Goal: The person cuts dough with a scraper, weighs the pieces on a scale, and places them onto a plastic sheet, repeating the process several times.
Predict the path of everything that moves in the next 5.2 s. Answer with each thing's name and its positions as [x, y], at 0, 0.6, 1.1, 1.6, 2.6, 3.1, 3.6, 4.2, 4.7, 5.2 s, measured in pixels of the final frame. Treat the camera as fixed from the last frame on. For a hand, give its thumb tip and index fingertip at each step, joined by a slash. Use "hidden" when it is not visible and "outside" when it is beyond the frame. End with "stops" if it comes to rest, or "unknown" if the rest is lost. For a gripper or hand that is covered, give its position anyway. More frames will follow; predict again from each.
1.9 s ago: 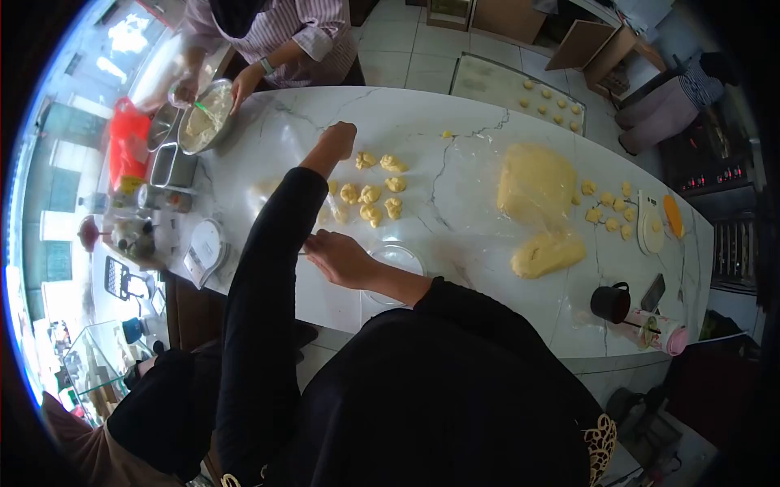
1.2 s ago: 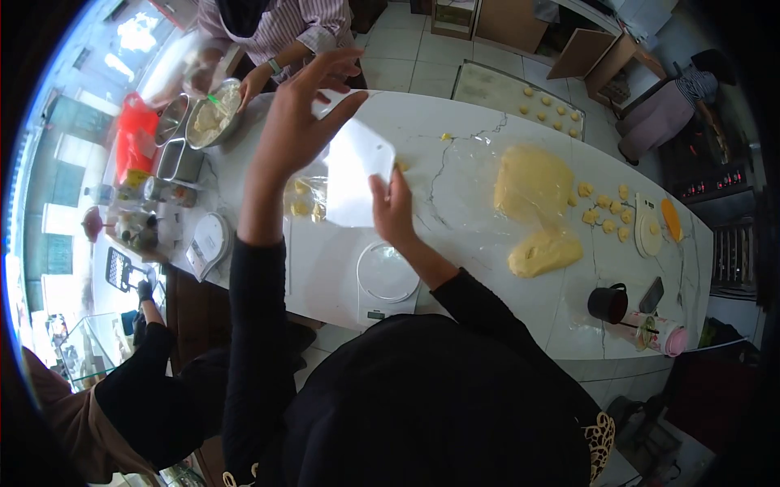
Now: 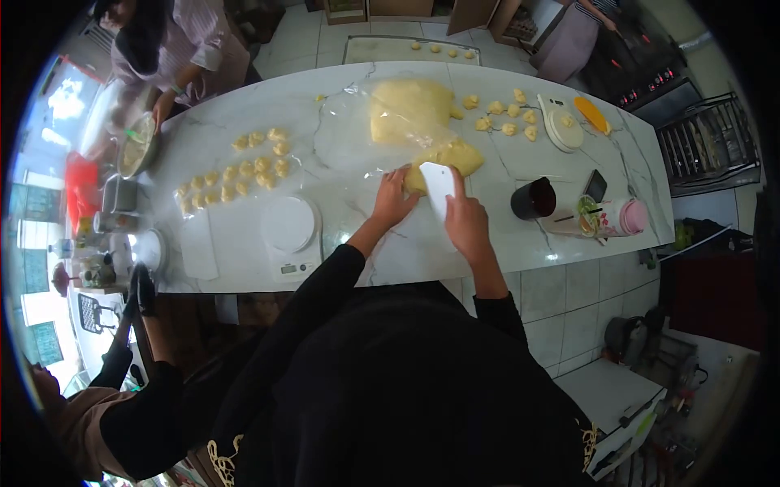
white plastic dough scraper: [439, 190] [403, 176] [448, 207] [456, 215] [479, 222] [474, 159] [540, 165] [409, 200] [434, 202] [450, 201]
elongated slab of yellow dough: [451, 162] [451, 162] [451, 162] [451, 162] [442, 166] [432, 187] [443, 193] [457, 191] stops
small yellow dough piece: hidden [399, 189] [278, 210] [283, 219] stops
left hand: [416, 192]/[410, 164] [398, 189]/[394, 185] [275, 216]/[260, 206] [352, 213]/[331, 193] [411, 190]/[400, 175] [407, 200]/[403, 194] [409, 201]/[404, 194] [409, 203]/[403, 200] [308, 219]/[298, 213] [259, 234]/[249, 230]
right hand: [449, 196]/[454, 165] [417, 183]/[406, 149] [461, 195]/[463, 167] [468, 205]/[471, 177] [497, 201]/[490, 173] [494, 146]/[500, 116] [513, 156]/[522, 117] [415, 202]/[389, 178] [439, 190]/[431, 154] [459, 192]/[453, 157]

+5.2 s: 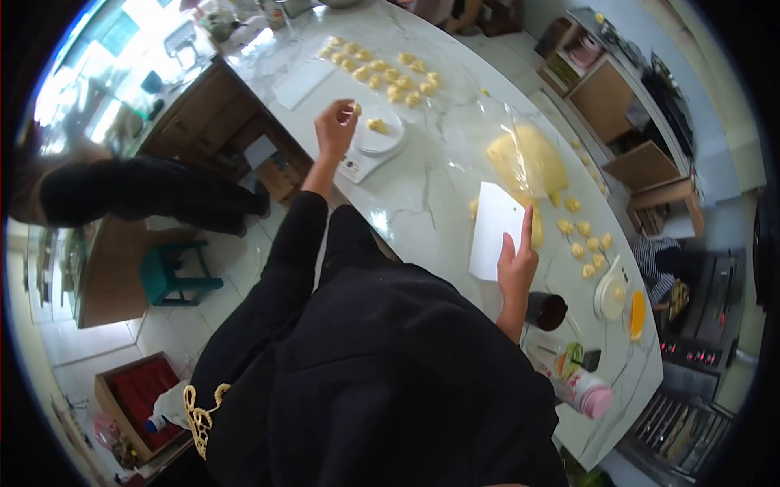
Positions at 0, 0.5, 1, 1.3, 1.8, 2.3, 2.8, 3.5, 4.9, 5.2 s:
white plastic dough scraper: [497, 231] [497, 238] [497, 238] [486, 237] [512, 219] [518, 222] [528, 232] [486, 240] [486, 204] [497, 239]
left hand: [356, 110]/[354, 100] [381, 113]/[382, 107] [387, 137]/[382, 121] [424, 209]/[420, 206] [424, 213]/[401, 206] [424, 209]/[419, 172] [433, 188]/[407, 149] [478, 212]/[475, 204] [472, 206]/[468, 206] [395, 117]/[394, 111]
right hand: [510, 234]/[532, 205] [506, 240]/[531, 211] [508, 239]/[533, 213] [501, 231]/[521, 199] [492, 239]/[521, 222] [513, 233]/[539, 213] [539, 234]/[594, 245] [474, 248]/[486, 231] [489, 223]/[500, 184] [500, 237]/[534, 206]

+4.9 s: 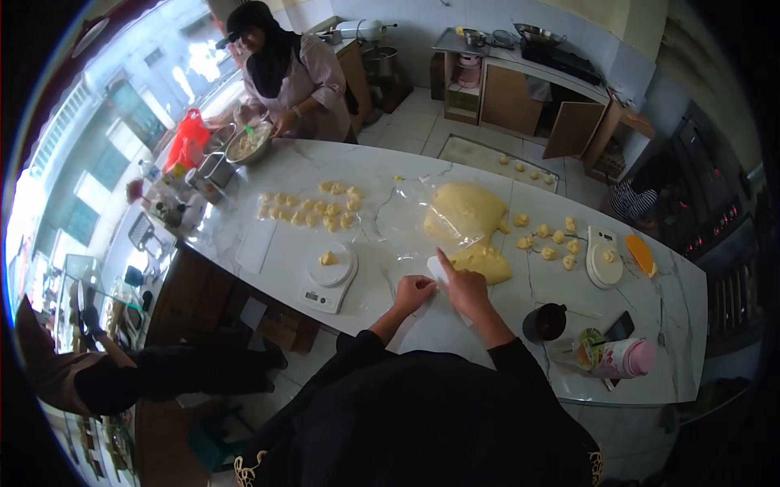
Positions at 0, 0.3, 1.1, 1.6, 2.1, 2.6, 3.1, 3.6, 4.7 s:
white plastic dough scraper: [439, 275] [460, 298] [465, 298] [453, 308] [450, 316] [470, 312] [471, 297] [433, 282] [457, 300]
left hand: [433, 281]/[431, 282] [334, 246]/[331, 242] [329, 260]/[313, 253] [383, 295]/[377, 296] [401, 307]/[394, 311] [445, 288]/[438, 274] [447, 274]/[440, 274] [430, 283]/[429, 279] [332, 254]/[327, 256]
right hand: [451, 287]/[440, 252] [464, 293]/[473, 253] [469, 299]/[479, 258] [457, 309]/[451, 268] [458, 316]/[447, 276] [477, 323]/[472, 280] [477, 301]/[485, 258] [444, 294]/[438, 255] [462, 305]/[471, 260]

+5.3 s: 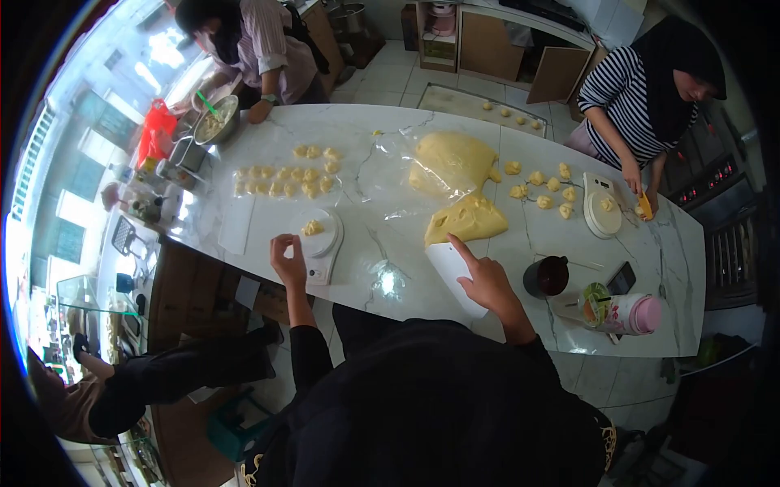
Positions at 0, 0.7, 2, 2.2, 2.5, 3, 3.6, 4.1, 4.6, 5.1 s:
white plastic dough scraper: [455, 278] [521, 228] [400, 213] [335, 171] [336, 152] [235, 211] [251, 202] [341, 142] [444, 228] [451, 246]
small yellow dough piece: [312, 228] [312, 228] [285, 221] [268, 226] [234, 207] [296, 112] [293, 148] [284, 151] stops
clear plastic sheet: [288, 174] [288, 174] [288, 174] [288, 174] [288, 174] [277, 193] [269, 187] [295, 157] [286, 174] [286, 174]
left hand: [297, 236]/[292, 234] [220, 295]/[236, 272] [279, 217]/[281, 211] [250, 224]/[261, 215] [218, 206]/[228, 196] [295, 118]/[302, 112] [294, 154]/[295, 140] [241, 113]/[238, 98] [403, 255]/[401, 224] [436, 238]/[430, 215]
right hand: [464, 279]/[455, 232] [530, 228]/[553, 224] [412, 204]/[414, 189] [349, 161]/[350, 162] [341, 144]/[348, 143] [254, 212]/[247, 201] [262, 206]/[256, 195] [349, 134]/[357, 133] [451, 228]/[469, 207] [452, 242]/[462, 215]

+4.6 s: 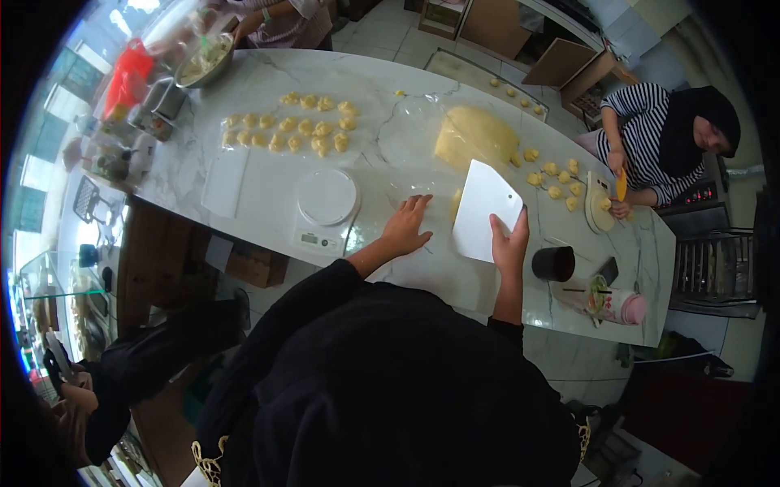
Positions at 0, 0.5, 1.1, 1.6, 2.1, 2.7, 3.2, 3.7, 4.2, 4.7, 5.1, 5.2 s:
white plastic dough scraper: [485, 211] [487, 229] [460, 218] [487, 243] [497, 242] [485, 232] [457, 217] [503, 230] [517, 240] [486, 236] [454, 226] [453, 222]
elongated slab of yellow dough: [458, 203] [458, 203] [458, 203] [458, 203] [458, 203] [458, 203] [458, 203] [458, 203] [458, 203] [511, 209] [507, 234] [507, 234]
small yellow dough piece: hidden hidden [445, 217] [317, 186] [329, 191] stops
left hand: [429, 229]/[431, 197] [460, 214]/[458, 191] [442, 215]/[441, 211] [318, 182]/[308, 172] [341, 185]/[323, 168] [460, 204]/[458, 194] [435, 206]/[426, 193] [319, 179]/[318, 174] [414, 207]/[410, 190] [462, 212]/[456, 203] [440, 218]/[439, 215] [439, 217]/[437, 215]
right hand: [493, 212]/[511, 194] [488, 225]/[501, 200] [458, 213]/[460, 187] [496, 237]/[506, 214] [504, 237]/[517, 214] [489, 221]/[504, 193] [458, 206]/[466, 178] [512, 225]/[527, 206] [525, 234]/[540, 215] [488, 233]/[500, 204] [459, 224]/[458, 203] [458, 221]/[458, 200]

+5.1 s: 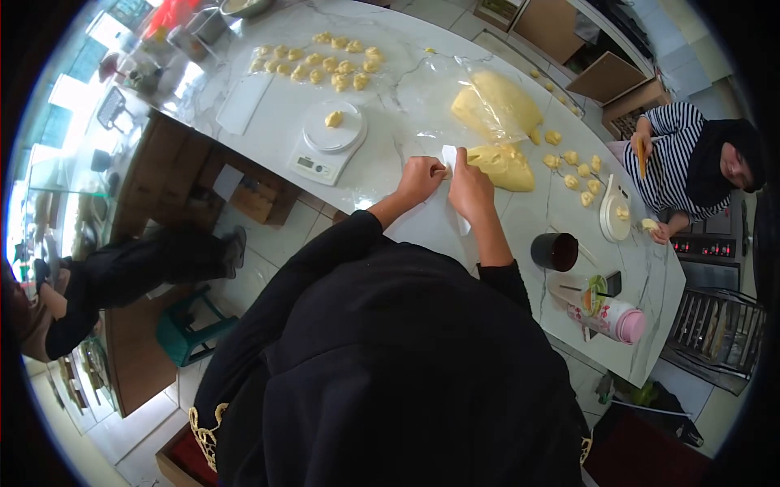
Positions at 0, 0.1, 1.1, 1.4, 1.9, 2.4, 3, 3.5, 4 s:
white plastic dough scraper: [453, 177] [453, 173] [503, 211] [498, 198] [494, 200] [506, 233] [480, 187] [468, 184] [485, 195]
left hand: [442, 170]/[441, 167] [441, 169]/[440, 166] [322, 105]/[307, 94] [281, 124]/[272, 115] [387, 163]/[384, 143] [472, 189]/[472, 150] [454, 170]/[456, 162] [438, 155]/[434, 155] [335, 110]/[334, 108]
right hand: [459, 176]/[462, 154] [459, 173]/[463, 151] [510, 209]/[530, 193] [507, 195]/[527, 177] [503, 197]/[524, 178] [514, 232]/[533, 220] [487, 190]/[502, 168] [477, 172]/[486, 144] [492, 191]/[511, 167]

